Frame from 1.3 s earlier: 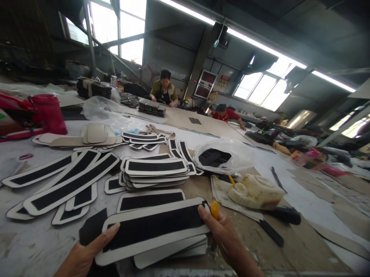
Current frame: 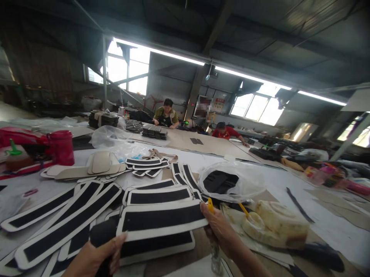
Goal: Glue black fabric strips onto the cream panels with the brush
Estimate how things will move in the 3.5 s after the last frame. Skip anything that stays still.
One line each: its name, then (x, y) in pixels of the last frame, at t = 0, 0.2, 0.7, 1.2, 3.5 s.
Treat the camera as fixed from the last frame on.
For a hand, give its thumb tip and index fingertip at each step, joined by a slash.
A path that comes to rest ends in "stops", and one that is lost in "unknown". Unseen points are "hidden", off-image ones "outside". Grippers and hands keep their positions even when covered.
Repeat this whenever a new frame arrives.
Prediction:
yellow-handled glue brush: (212, 215) (197, 188) (222, 216) outside (231, 267)
bunch of black fabric strips: (111, 208) (114, 198) (106, 211) outside outside
cream panel with black strip: (163, 219) (160, 195) (154, 199) (159, 202) (159, 202)
right hand: (201, 202)/(203, 218) (189, 184)/(194, 195) (211, 198)/(210, 210) (232, 246)/(217, 264) (219, 254)/(218, 269)

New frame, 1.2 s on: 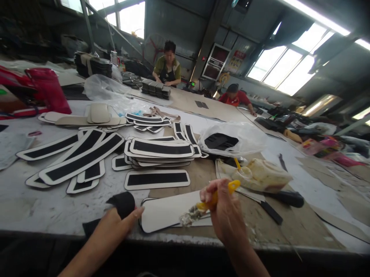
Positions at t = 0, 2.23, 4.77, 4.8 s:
yellow-handled glue brush: (209, 204) (219, 194) (170, 203) (166, 202)
left hand: (145, 203)/(128, 227) (145, 218)/(138, 240) unknown
right hand: (227, 178)/(210, 190) (211, 186)/(208, 195) (161, 208)/(170, 217) (158, 208)/(166, 216)

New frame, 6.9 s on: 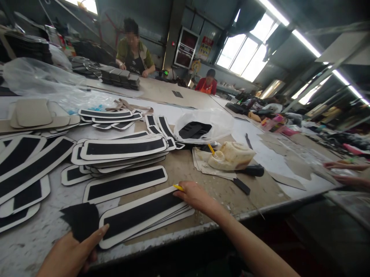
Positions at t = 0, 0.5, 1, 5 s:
yellow-handled glue brush: (180, 189) (181, 188) (197, 183) (225, 142)
right hand: (175, 193)/(179, 194) (175, 194)/(179, 193) (190, 182)/(193, 187) (219, 142)/(221, 141)

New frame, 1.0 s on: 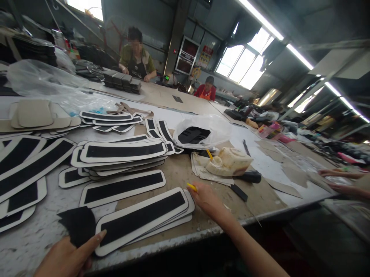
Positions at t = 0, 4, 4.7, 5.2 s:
yellow-handled glue brush: (194, 189) (222, 148) (220, 148) (224, 162)
right hand: (188, 187)/(191, 192) (216, 148)/(219, 147) (214, 152)/(217, 151) unknown

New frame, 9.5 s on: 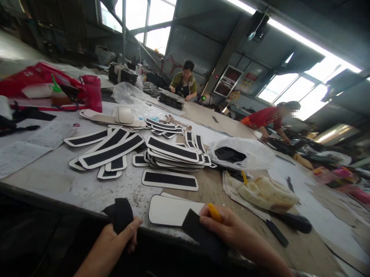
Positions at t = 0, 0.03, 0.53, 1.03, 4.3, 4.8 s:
yellow-handled glue brush: (216, 215) (208, 213) (171, 195) (168, 196) (237, 218) (252, 231)
bunch of black fabric strips: (120, 214) (122, 210) (140, 191) (146, 192) hidden hidden
cream panel: (178, 212) (178, 212) (178, 212) (178, 212) (180, 215) (186, 215)
black fabric strip: (205, 237) (200, 234) (183, 216) (183, 217) (180, 215) (187, 215)
left hand: (143, 219)/(135, 243) (144, 213)/(134, 238) (154, 202)/(149, 211) (160, 202)/(154, 211) unknown
right hand: (201, 217)/(207, 226) (196, 218)/(203, 228) (167, 203)/(172, 205) (165, 204)/(169, 206) (224, 214)/(223, 216) (233, 218)/(226, 218)

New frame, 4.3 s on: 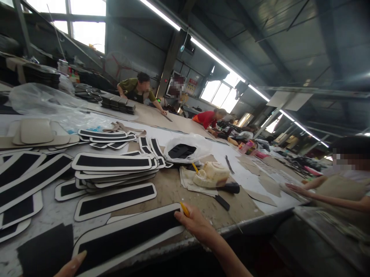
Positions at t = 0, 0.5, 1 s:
yellow-handled glue brush: (187, 212) (196, 219) (199, 214)
cream panel: (129, 240) (134, 237) (148, 236)
black fabric strip: (129, 240) (134, 237) (147, 236)
right hand: (175, 214)/(175, 216) (180, 216)/(177, 217) (183, 215)/(184, 218)

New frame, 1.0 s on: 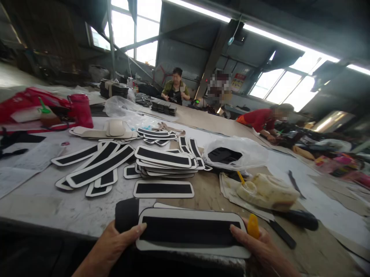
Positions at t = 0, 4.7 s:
yellow-handled glue brush: (253, 235) (238, 214)
cream panel: (192, 232) (212, 188)
black fabric strip: (191, 232) (212, 188)
right hand: (231, 227)/(230, 230) (231, 209)/(230, 210)

